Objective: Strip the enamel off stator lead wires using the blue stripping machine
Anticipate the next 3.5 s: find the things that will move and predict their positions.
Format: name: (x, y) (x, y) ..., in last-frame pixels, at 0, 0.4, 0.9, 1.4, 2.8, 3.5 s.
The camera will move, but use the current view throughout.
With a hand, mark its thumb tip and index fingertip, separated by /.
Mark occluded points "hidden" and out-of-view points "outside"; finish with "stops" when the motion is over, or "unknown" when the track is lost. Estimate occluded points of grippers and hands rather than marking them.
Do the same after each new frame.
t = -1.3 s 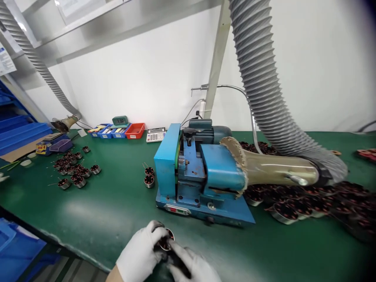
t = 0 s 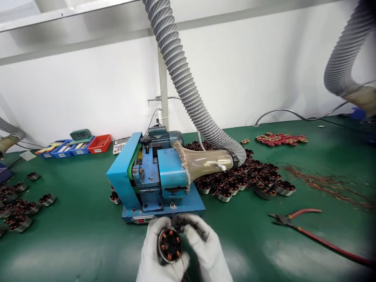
round stator with copper windings: (170, 244) (175, 208) (177, 202) (172, 239) (177, 203) (182, 242)
left hand: (176, 246)/(166, 221) (185, 214)/(174, 196) (188, 209)/(175, 194) (182, 228)/(178, 229) (184, 206)/(176, 193) (188, 242)/(177, 225)
right hand: (181, 222)/(180, 219) (178, 198)/(175, 195) (180, 195)/(176, 195) (192, 246)/(187, 229) (179, 195)/(176, 193) (187, 214)/(185, 212)

